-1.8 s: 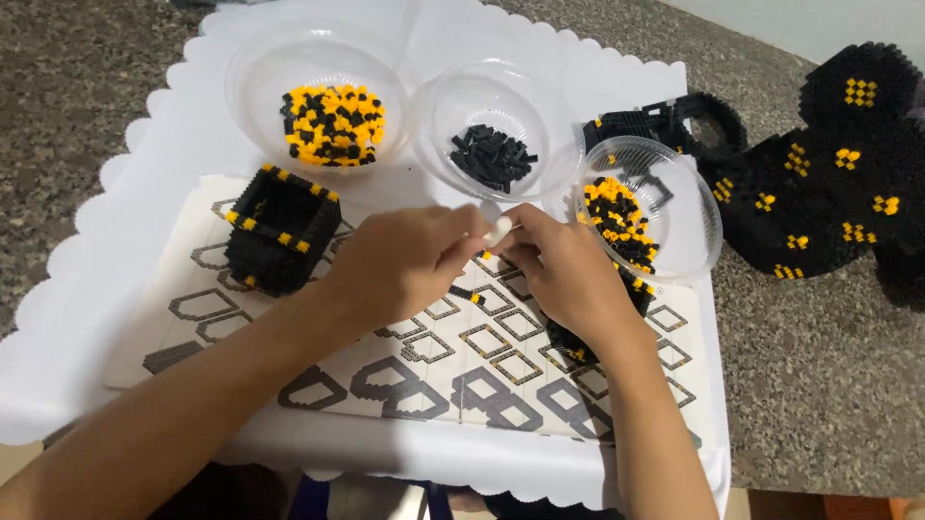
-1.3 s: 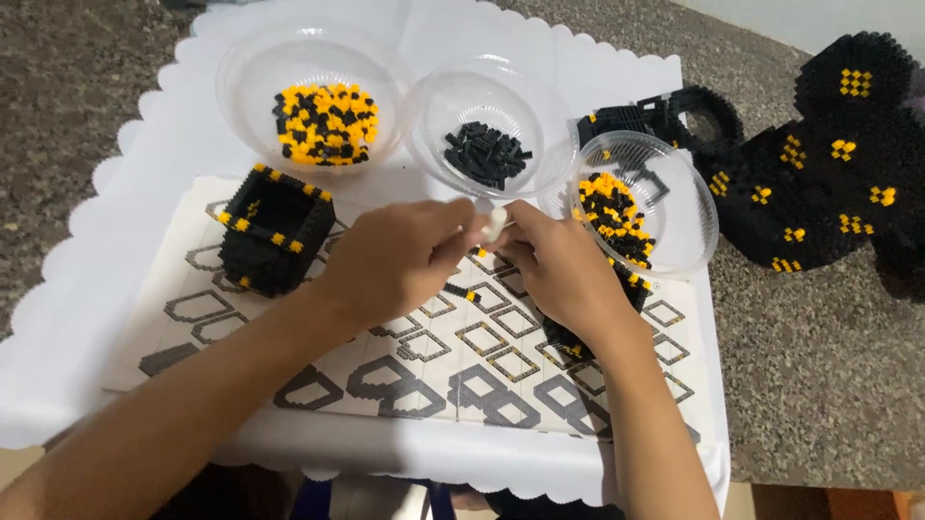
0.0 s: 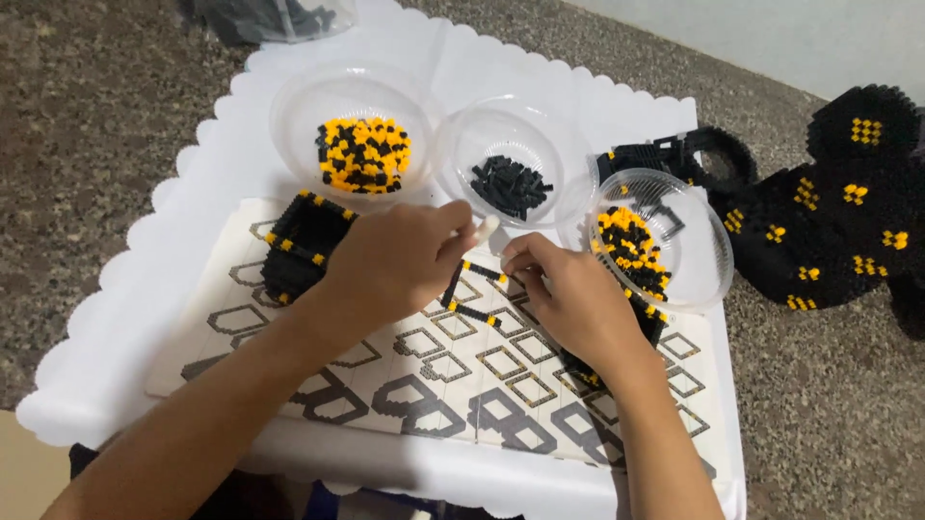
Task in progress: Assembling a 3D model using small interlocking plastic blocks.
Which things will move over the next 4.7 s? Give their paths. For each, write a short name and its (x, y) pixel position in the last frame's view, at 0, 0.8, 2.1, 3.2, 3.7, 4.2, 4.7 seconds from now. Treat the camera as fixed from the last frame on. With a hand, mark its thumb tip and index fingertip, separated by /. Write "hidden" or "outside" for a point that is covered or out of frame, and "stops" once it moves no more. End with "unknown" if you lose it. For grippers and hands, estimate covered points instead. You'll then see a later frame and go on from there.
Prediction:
small white plastic hammer: (484, 230) (474, 246) (483, 259) stops
black and yellow block frame: (471, 292) (469, 295) (474, 241) (486, 304) (491, 292) (493, 281) (491, 258)
small black block: hidden hidden hidden hidden (523, 247) (524, 236) (544, 226)
clear bowl of black blocks: (513, 162) (513, 162) (513, 162) (522, 172) (522, 178) (518, 177) (508, 178)
left hand: (457, 232)/(460, 238) (467, 247)/(464, 246) (483, 216)/(487, 202) (505, 286)/(509, 282) (508, 272)/(514, 259) (505, 257)/(512, 248) (501, 234)/(502, 225)
right hand: (529, 279)/(506, 258) (512, 287)/(500, 266) (635, 193)/(644, 187) (512, 270)/(506, 233) (521, 263)/(515, 240) (526, 251)/(515, 220) (546, 235)/(544, 202)

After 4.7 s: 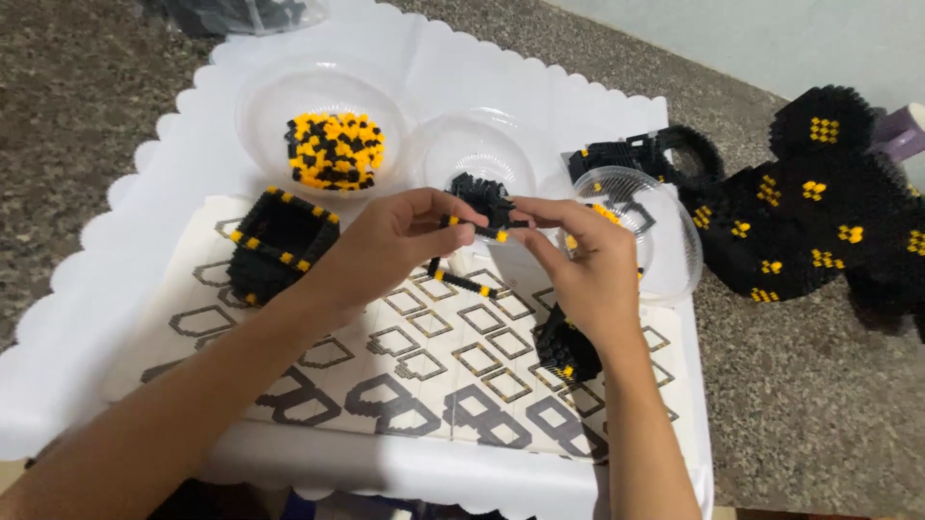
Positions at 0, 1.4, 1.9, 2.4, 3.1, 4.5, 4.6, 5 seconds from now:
small black block: (517, 224) (535, 218) (506, 231) (489, 233) (493, 231) (493, 241) stops
right hand: (520, 233)/(517, 201) (546, 214)/(520, 212) (518, 230)/(489, 220) (499, 235)/(480, 219) (495, 245)/(491, 231) (506, 249)/(498, 228) stops

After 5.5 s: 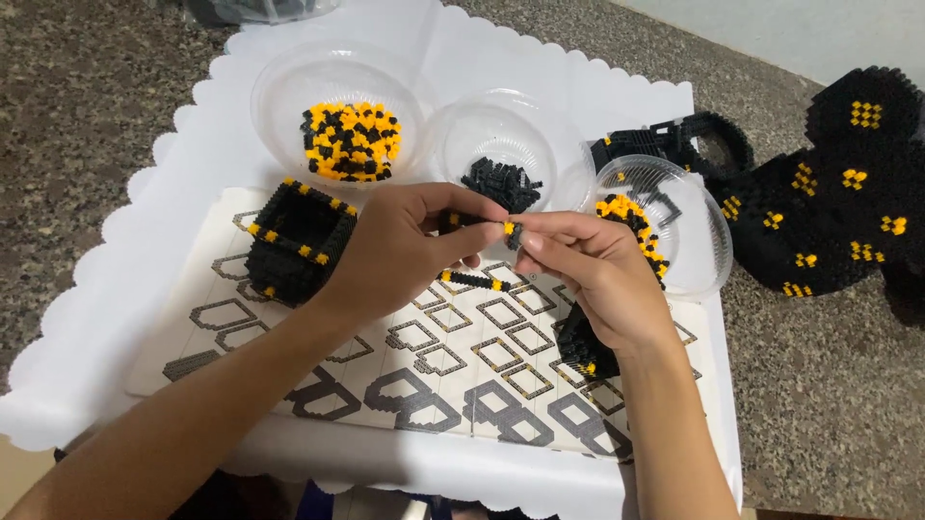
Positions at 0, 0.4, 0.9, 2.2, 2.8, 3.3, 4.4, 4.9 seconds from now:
small white plastic hammer: hidden hidden hidden (473, 244) (501, 246) (509, 253) (512, 266) (514, 262)
black and yellow block frame: (476, 256) (474, 252) (477, 259) (483, 296) (480, 300) stops
small black block: (515, 235) (513, 234) hidden hidden (508, 284) (508, 283) hidden hidden
left hand: (500, 230)/(502, 223) (499, 228)/(498, 207) (503, 244)/(502, 221) (435, 257)/(444, 248) (479, 256)/(478, 255) (494, 256)/(488, 258) (486, 266)/(491, 275) (484, 265)/(505, 259)
right hand: (527, 242)/(514, 221) (524, 245)/(516, 220) (515, 239)/(507, 230) (520, 269)/(513, 273) (517, 292)/(497, 255) (523, 294)/(506, 251) (521, 299)/(515, 242) (520, 298)/(513, 240)

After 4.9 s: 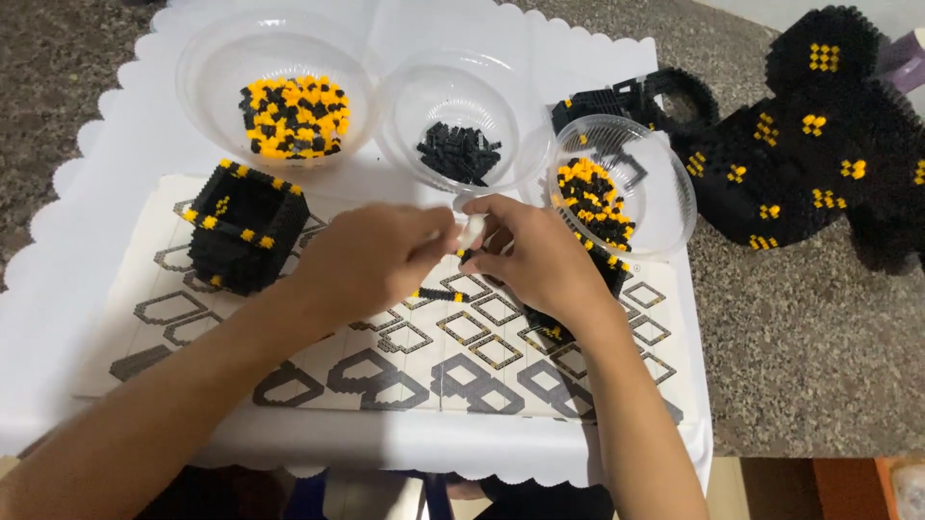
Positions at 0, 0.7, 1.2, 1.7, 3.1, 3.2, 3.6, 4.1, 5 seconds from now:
small white plastic hammer: (470, 231) (476, 226) (461, 236) (476, 231) (444, 225) (446, 226) hidden hidden hidden
black and yellow block frame: (441, 277) (438, 274) (441, 278) (438, 278) (439, 276) (439, 277) (439, 276) (444, 245) (443, 267)
small black block: hidden hidden hidden (469, 261) (468, 264) (467, 264) (467, 262) (478, 232) (463, 254)
left hand: (438, 236)/(461, 229) (447, 229)/(452, 241) (437, 238)/(438, 248) (451, 232)/(450, 254) (426, 229)/(432, 218) (430, 238)/(436, 221) (441, 254)/(445, 235) (440, 223)/(449, 210) (437, 236)/(442, 237)
right hand: (479, 268)/(470, 210) (476, 268)/(467, 213) (478, 270)/(465, 218) (484, 267)/(466, 222) (485, 270)/(461, 227) (484, 268)/(459, 225) (510, 211)/(498, 187) (525, 172)/(523, 170) (454, 217)/(463, 168)

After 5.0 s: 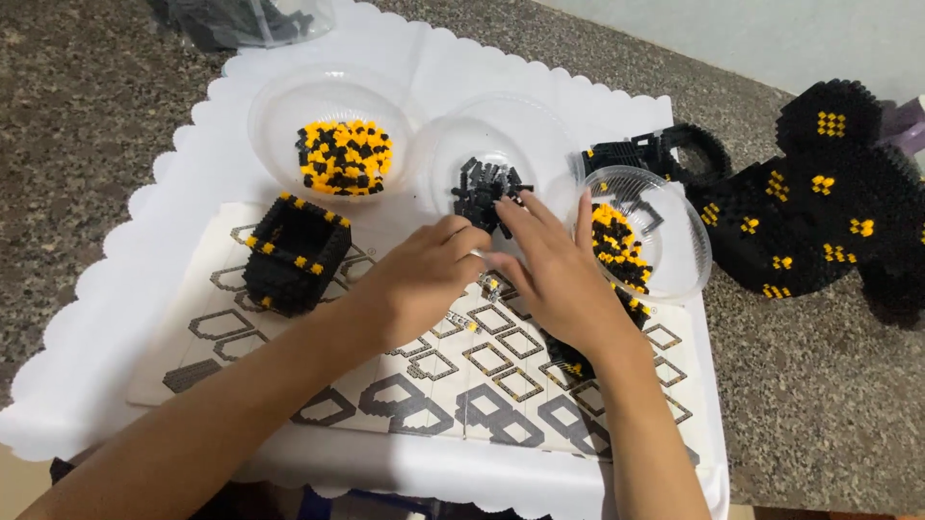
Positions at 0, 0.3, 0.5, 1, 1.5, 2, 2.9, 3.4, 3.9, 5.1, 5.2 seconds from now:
black and yellow block frame: (471, 300) (472, 303) (474, 302) (471, 299) (495, 267) (500, 272) (477, 265) stops
small black block: (491, 289) (492, 290) (493, 288) (499, 287) (519, 261) (502, 234) hidden hidden hidden hidden hidden
small black block: hidden hidden hidden (501, 230) (543, 207) (518, 224) (503, 225) (496, 225) (490, 226) stops
left hand: (467, 271)/(472, 273) (481, 266)/(488, 273) (477, 259)/(486, 271) (475, 272)/(478, 269) (488, 247)/(494, 249) (480, 250)/(510, 220) (475, 224)/(483, 214) (468, 212)/(477, 197) (475, 222)/(476, 204) stops
right hand: (488, 256)/(497, 211) (493, 266)/(491, 224) (490, 268)/(489, 226) (516, 243)/(500, 231) (554, 214)/(549, 200) (533, 229)/(522, 215) (520, 234)/(513, 216) (526, 231)/(507, 217) (499, 246)/(499, 215) stops

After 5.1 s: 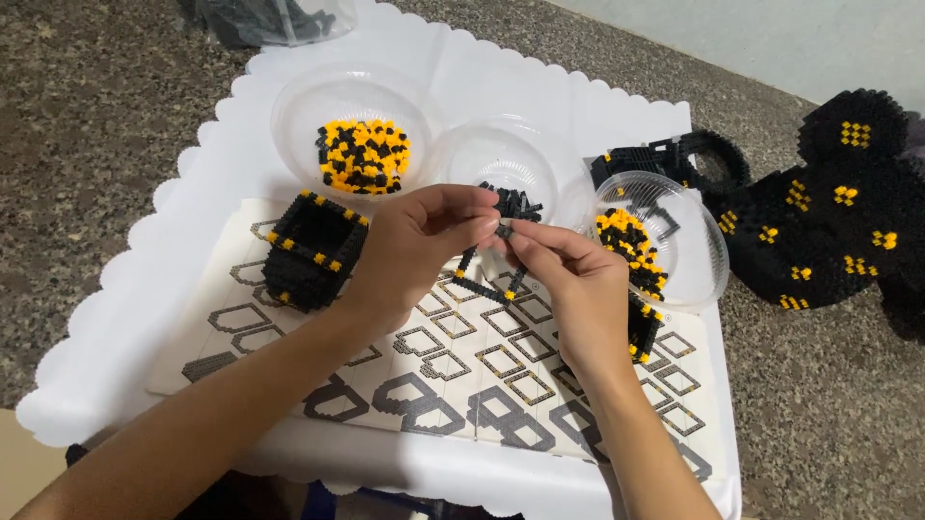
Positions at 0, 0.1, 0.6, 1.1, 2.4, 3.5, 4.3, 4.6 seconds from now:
small white plastic hammer: hidden hidden hidden hidden hidden hidden (473, 246) (510, 307)
black and yellow block frame: (491, 264) (491, 264) (490, 267) (490, 271) (490, 273) (467, 318) stops
left hand: (497, 228)/(497, 205) (496, 226)/(497, 205) (498, 223)/(497, 204) (495, 228)/(497, 216) (499, 230)/(501, 218) (503, 282)/(508, 275) (448, 251)/(453, 257) (491, 309)/(476, 319)
right hand: (517, 243)/(518, 222) (518, 242)/(517, 222) (518, 242)/(516, 221) (517, 247)/(514, 227) (514, 254)/(516, 221) (535, 256)/(524, 237) (491, 345)/(499, 293) (490, 343)/(497, 291)

